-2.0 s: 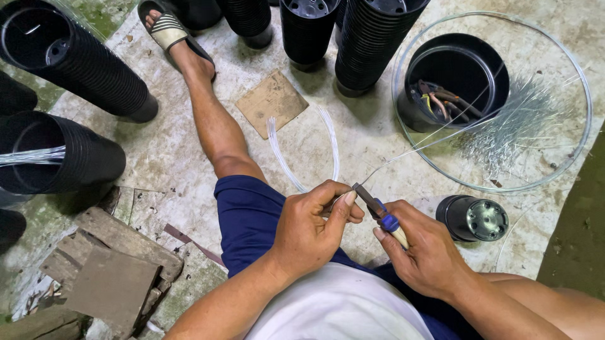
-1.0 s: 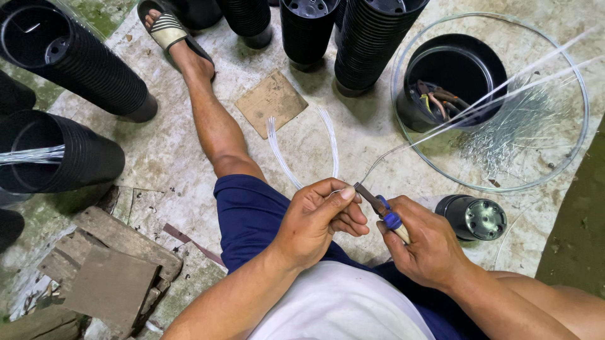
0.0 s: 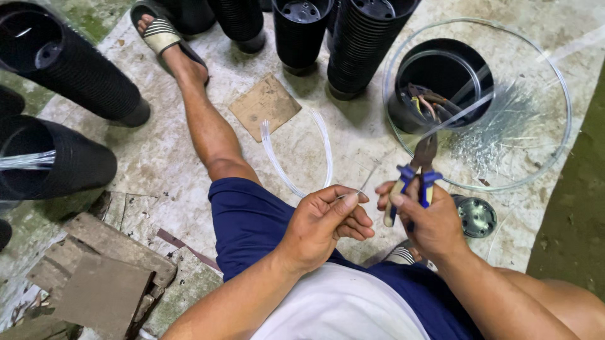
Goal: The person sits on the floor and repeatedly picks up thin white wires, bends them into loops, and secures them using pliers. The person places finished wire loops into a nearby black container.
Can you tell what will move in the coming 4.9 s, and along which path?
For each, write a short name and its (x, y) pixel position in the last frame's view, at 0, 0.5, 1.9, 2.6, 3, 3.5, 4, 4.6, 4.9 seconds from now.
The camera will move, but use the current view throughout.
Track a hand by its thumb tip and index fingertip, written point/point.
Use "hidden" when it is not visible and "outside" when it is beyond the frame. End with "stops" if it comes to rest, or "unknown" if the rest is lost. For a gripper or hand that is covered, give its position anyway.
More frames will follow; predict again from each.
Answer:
blue and cream handled pliers: (417, 176) (421, 177) (385, 214) (383, 216) (382, 215) (379, 207) (485, 152) (469, 200) (459, 229)
twisted bunch of long thin wires: (435, 129) (480, 163) (378, 130) (379, 127) (372, 126) (362, 125) (395, 140) (425, 156) (403, 144)
left hand: (350, 198)/(365, 204) (372, 213)/(378, 216) (350, 199)/(351, 193) (349, 203)/(349, 201) (348, 203)/(350, 200) (344, 198)/(346, 195) (360, 203)/(368, 203) (366, 215)/(366, 219) (350, 201)/(351, 203)
right hand: (393, 197)/(394, 198) (392, 197)/(393, 192) (380, 227)/(379, 212) (378, 230)/(386, 224) (381, 231)/(384, 225) (375, 218)/(375, 209) (476, 163)/(494, 168) (462, 211)/(484, 198) (458, 199)/(471, 190)

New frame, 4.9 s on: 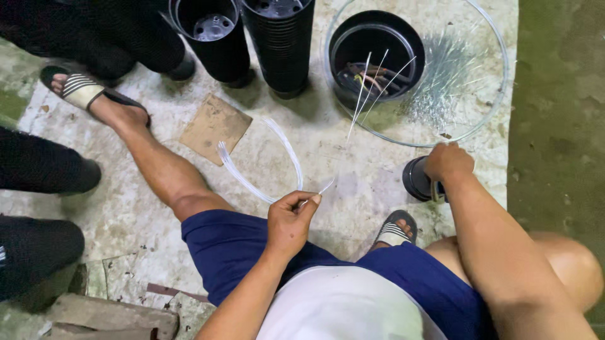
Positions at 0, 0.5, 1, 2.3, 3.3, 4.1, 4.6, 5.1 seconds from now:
blue and cream handled pliers: (437, 187) (441, 174) stops
twisted bunch of long thin wires: (353, 127) (396, 154) (406, 164) (384, 112) (505, 35) (442, 79) hidden hidden
left hand: (319, 199)/(321, 200) (310, 215)/(308, 220) (304, 224)/(305, 230) (336, 201)/(338, 188) (176, 83)/(196, 61) (155, 56)/(162, 63) (294, 201)/(291, 195) (295, 210)/(295, 209)
right hand: (427, 160)/(437, 147) (334, 218)/(319, 206) (345, 211)/(342, 203) (352, 165)/(343, 170) (496, 55)/(496, 62) (442, 93)/(443, 79) (411, 94)/(413, 80) (395, 100)/(394, 84)

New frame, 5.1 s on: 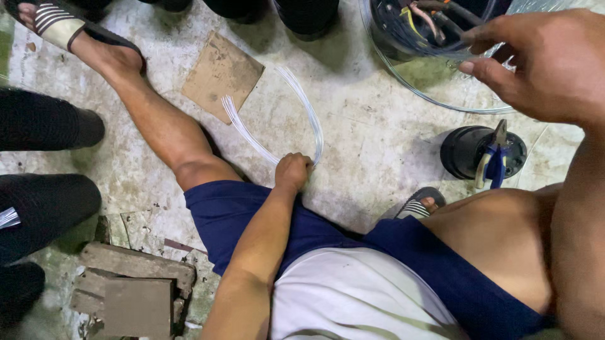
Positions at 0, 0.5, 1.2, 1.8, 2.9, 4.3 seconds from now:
twisted bunch of long thin wires: hidden hidden outside (365, 23) hidden hidden
single thin white wire: (310, 164) (317, 143) (348, 204) (180, 146) (228, 156) (281, 193)
left hand: (310, 168)/(310, 166) (315, 144)/(315, 141) (332, 202)/(337, 196) (156, 157)/(145, 120) (215, 167)/(233, 136) (246, 164)/(271, 145)
right hand: (465, 68)/(471, 37) (423, 88)/(428, 65) (404, 99)/(391, 74) (404, 118)/(391, 94) (317, 216)/(305, 195) (310, 227)/(301, 198)

